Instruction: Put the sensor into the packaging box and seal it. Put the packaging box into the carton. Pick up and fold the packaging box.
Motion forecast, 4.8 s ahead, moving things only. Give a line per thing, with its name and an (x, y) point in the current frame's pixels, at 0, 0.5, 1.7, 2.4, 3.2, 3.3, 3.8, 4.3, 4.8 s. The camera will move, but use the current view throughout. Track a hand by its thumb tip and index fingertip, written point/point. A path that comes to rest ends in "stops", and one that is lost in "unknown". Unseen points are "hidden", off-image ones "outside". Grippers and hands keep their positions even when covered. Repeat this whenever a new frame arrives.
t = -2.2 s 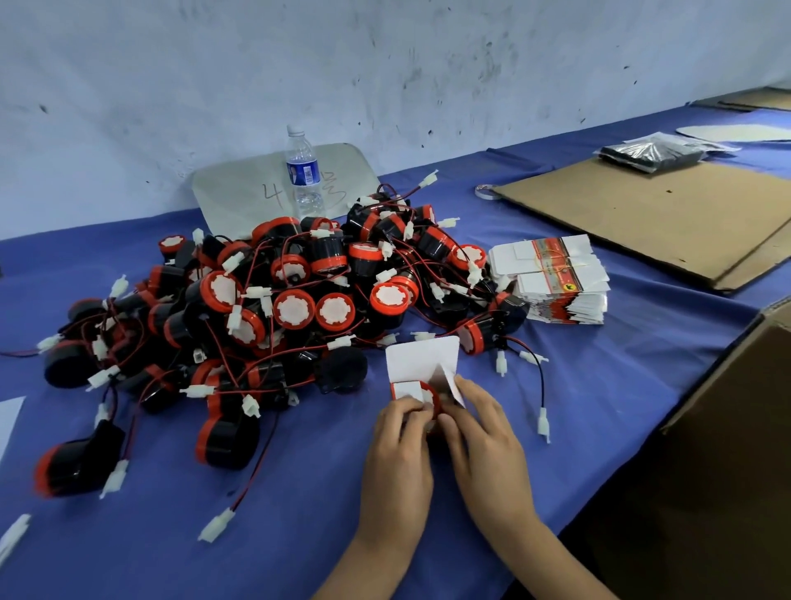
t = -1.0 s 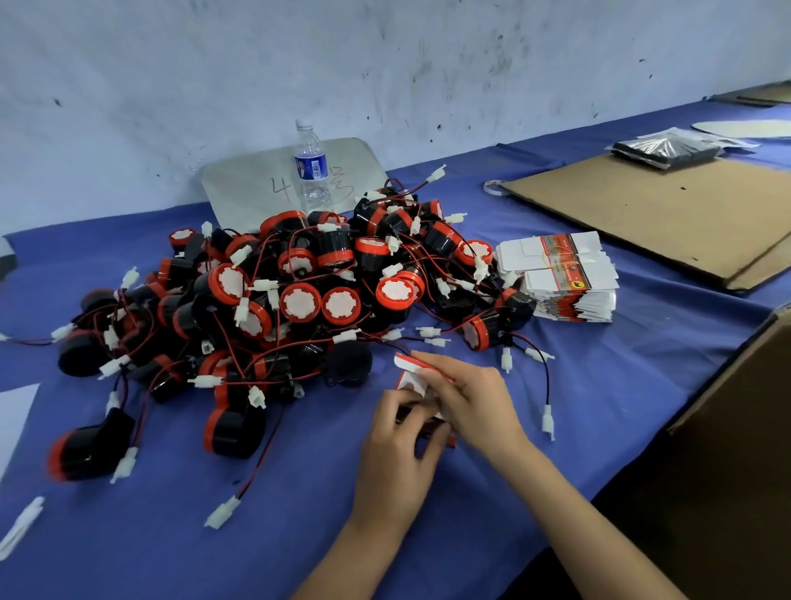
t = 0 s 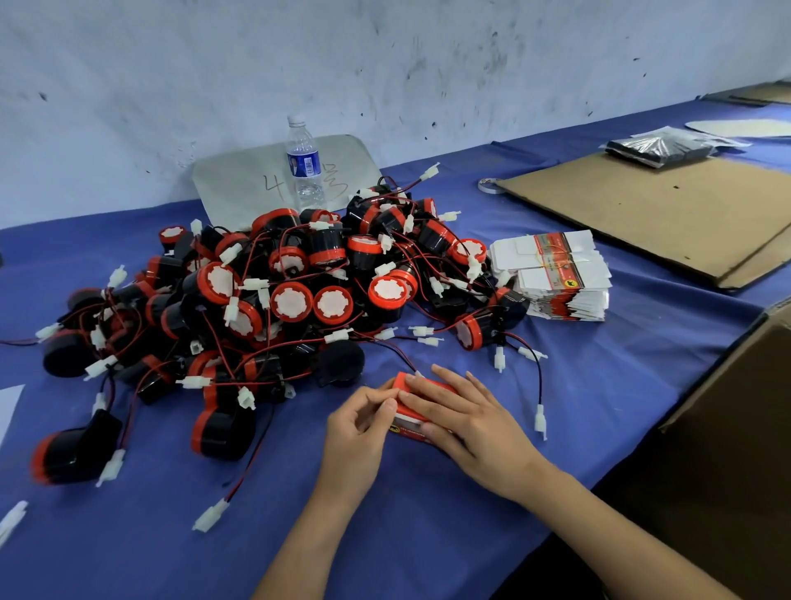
red and white packaging box: (415, 408) (417, 406) (612, 295) hidden hidden hidden hidden hidden hidden
left hand: (392, 403)/(405, 400) (404, 413)/(409, 386) (369, 392)/(389, 387) (376, 396)/(399, 396) (391, 400)/(405, 401) stops
right hand: (421, 422)/(399, 385) (423, 420)/(402, 381) (647, 295)/(602, 279) (758, 258)/(719, 261) (559, 259)/(558, 258) (561, 257)/(561, 253) (610, 194)/(605, 193) (581, 254)/(577, 254) (577, 264)/(570, 261)

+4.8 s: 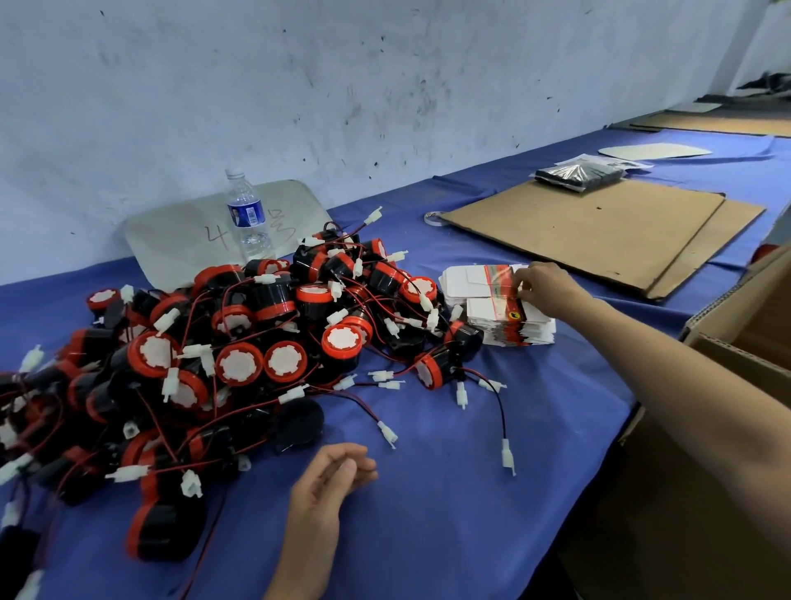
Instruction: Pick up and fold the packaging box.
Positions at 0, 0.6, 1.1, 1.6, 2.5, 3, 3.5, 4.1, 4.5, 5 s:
stack of flat packaging boxes: (499, 303) (501, 304) (553, 359) (565, 372) (585, 391) (570, 392) (562, 357) (551, 354) (544, 353) (536, 356)
red and white packaging box: hidden hidden hidden hidden (567, 361) (552, 377) (518, 393) (510, 410) (513, 419) (548, 460)
left hand: (353, 465)/(370, 457) (361, 459)/(369, 456) (363, 464)/(377, 462) (534, 370)/(517, 358) (557, 393)/(560, 365) (489, 376)/(515, 365) (469, 383)/(457, 362) (444, 381)/(471, 351) (450, 397)/(480, 367) (488, 415)/(534, 376)
right hand: (523, 290)/(516, 288) (524, 279)/(531, 286) (563, 329)/(569, 344) (574, 360)/(578, 373) (639, 371)/(630, 366) (625, 364)/(603, 356) (585, 353)/(597, 354) (580, 360)/(593, 359) (569, 381)/(563, 378) (543, 346)/(540, 352)

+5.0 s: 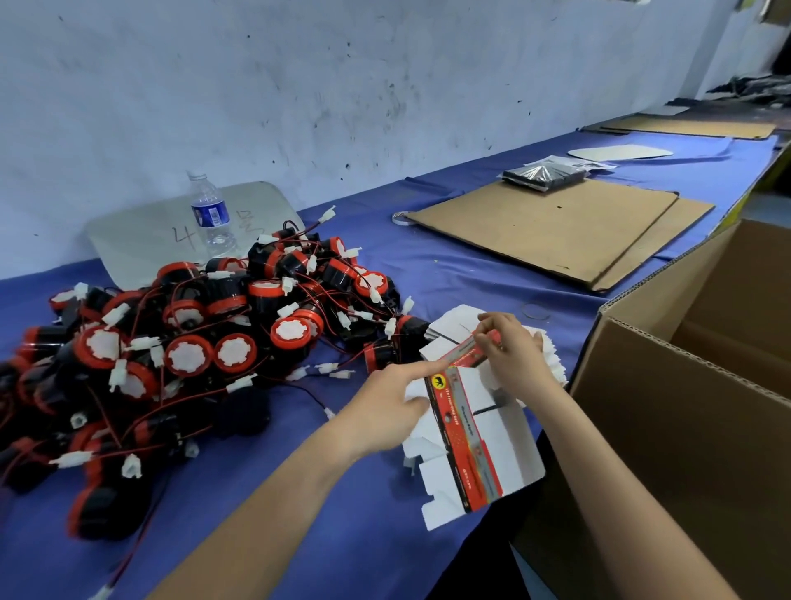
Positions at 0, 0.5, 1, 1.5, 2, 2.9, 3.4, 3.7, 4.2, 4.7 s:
stack of flat packaging boxes: (476, 344) (500, 359) stops
red and white packaging box: (467, 435) (362, 396) (333, 413) (322, 413) (327, 456) (326, 438) (316, 448) (314, 450) (311, 447) (307, 445)
left hand: (416, 396)/(458, 359) (311, 408)/(310, 360) (291, 428)/(283, 380) (286, 427)/(310, 402) (292, 492)/(276, 404) (331, 444)/(297, 389) (314, 432)/(293, 392) (301, 428)/(296, 386) (303, 431)/(305, 397) (294, 452)/(281, 388)
right hand: (479, 334)/(475, 339) (407, 365)/(412, 359) (387, 372)/(384, 360) (320, 387)/(354, 350) (335, 390)/(311, 418) (323, 410)/(315, 391) (320, 414)/(293, 407) (313, 415)/(289, 427) (318, 431)/(308, 388) (314, 441)/(287, 388)

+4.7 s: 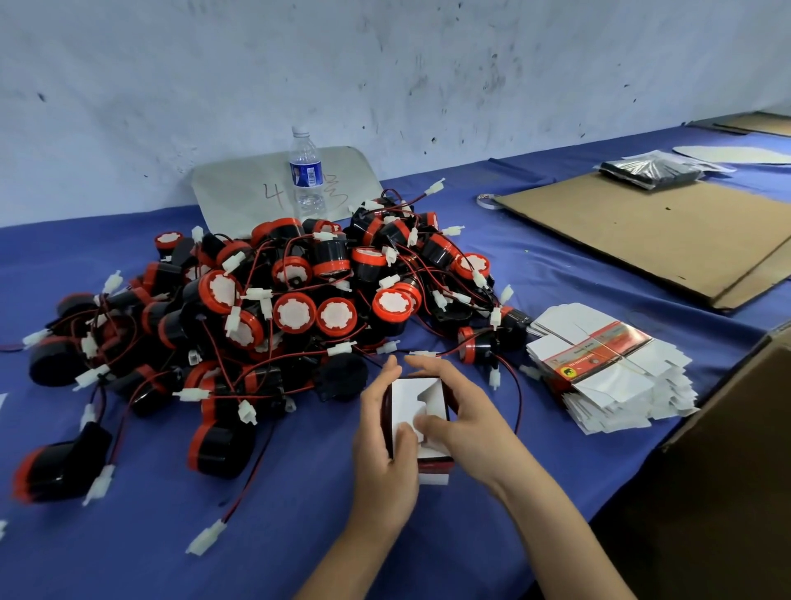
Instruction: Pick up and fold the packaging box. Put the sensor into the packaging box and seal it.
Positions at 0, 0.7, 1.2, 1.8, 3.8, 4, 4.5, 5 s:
red and white packaging box: (419, 424) (419, 428) (411, 387) (412, 389) hidden (445, 426) (453, 436) (432, 456)
black and red wired sensor: (336, 317) (336, 317) (336, 317) (336, 317) hidden (532, 347) (488, 379) (479, 408)
left hand: (402, 428)/(402, 361) (405, 417)/(401, 365) (441, 425)/(377, 352) (393, 409)/(390, 395) unknown
right hand: (421, 420)/(403, 362) (415, 405)/(401, 376) (421, 349)/(407, 340) (399, 377)/(386, 387) unknown

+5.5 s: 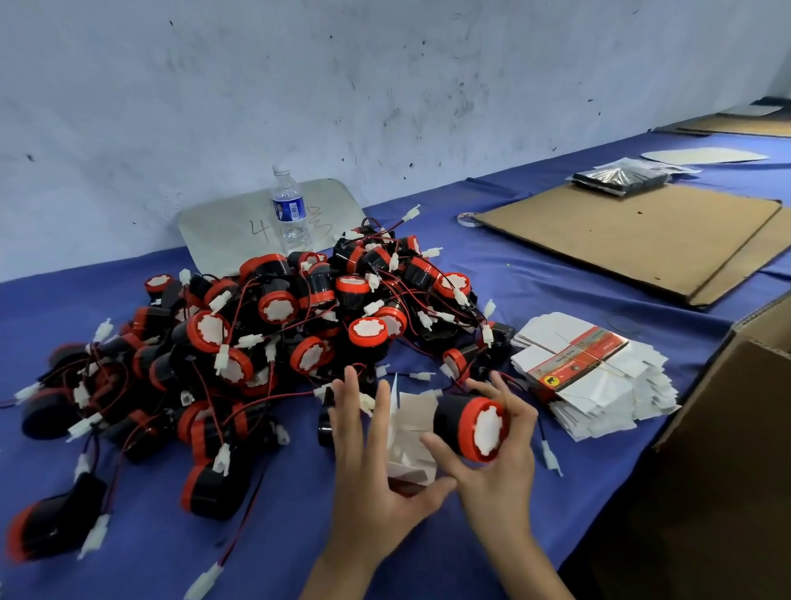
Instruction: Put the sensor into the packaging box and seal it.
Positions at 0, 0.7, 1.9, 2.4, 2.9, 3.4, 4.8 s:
red and white packaging box: (412, 443) (394, 431) (398, 426) (394, 436) (402, 422) (400, 422) (394, 420)
black and red wired sensor: (472, 427) (417, 409) (393, 437) (392, 439) (392, 441) (389, 440) (389, 452)
left hand: (455, 461)/(379, 372) (428, 458)/(354, 386) (425, 449)/(385, 379) (419, 457)/(386, 385) (415, 455)/(392, 387) (411, 460)/(385, 381) (419, 449)/(359, 380)
right hand: (421, 435)/(480, 385) (401, 440)/(420, 404) (435, 404)/(416, 394) (403, 422)/(383, 408) (429, 398)/(454, 337) (440, 356)/(436, 338) (395, 414)/(389, 411)

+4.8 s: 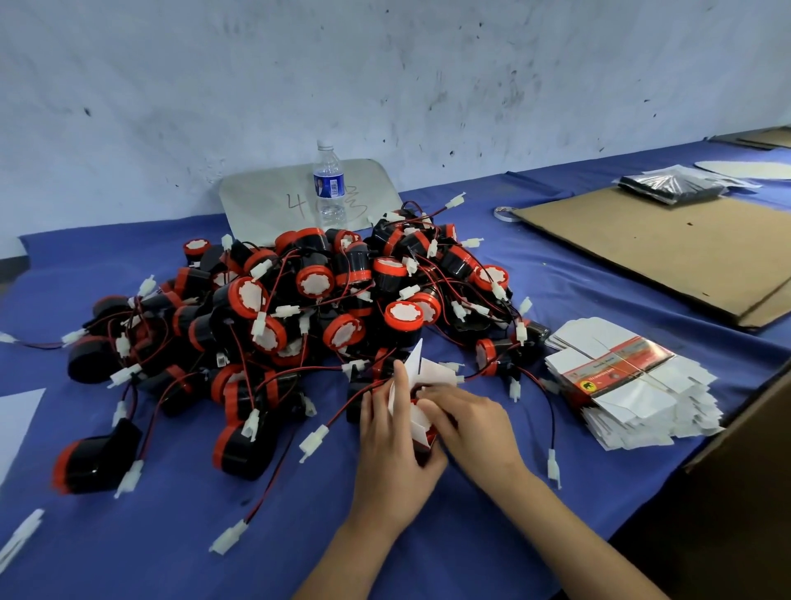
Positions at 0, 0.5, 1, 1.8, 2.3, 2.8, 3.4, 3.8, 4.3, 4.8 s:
red and white packaging box: (420, 406) (422, 406) (420, 402) (417, 401) (415, 404) (441, 412) (439, 414) (435, 424) stops
black and red wired sensor: (424, 435) hidden hidden (428, 411) hidden hidden hidden hidden hidden hidden
left hand: (444, 437)/(396, 362) (445, 437)/(410, 364) (440, 434)/(396, 362) (427, 426)/(419, 379) (416, 431)/(418, 404) (464, 449)/(451, 421) (465, 447)/(452, 427) (437, 438)/(411, 422) (409, 422)/(423, 411) (414, 414)/(425, 402)
right hand: (424, 400)/(418, 396) (426, 402)/(415, 390) (419, 393)/(407, 389) (435, 423)/(436, 414) (441, 427)/(442, 381) (439, 358)/(437, 379) (440, 386)/(429, 378) (435, 430)/(427, 406) (439, 432)/(432, 404) (443, 426)/(433, 404)

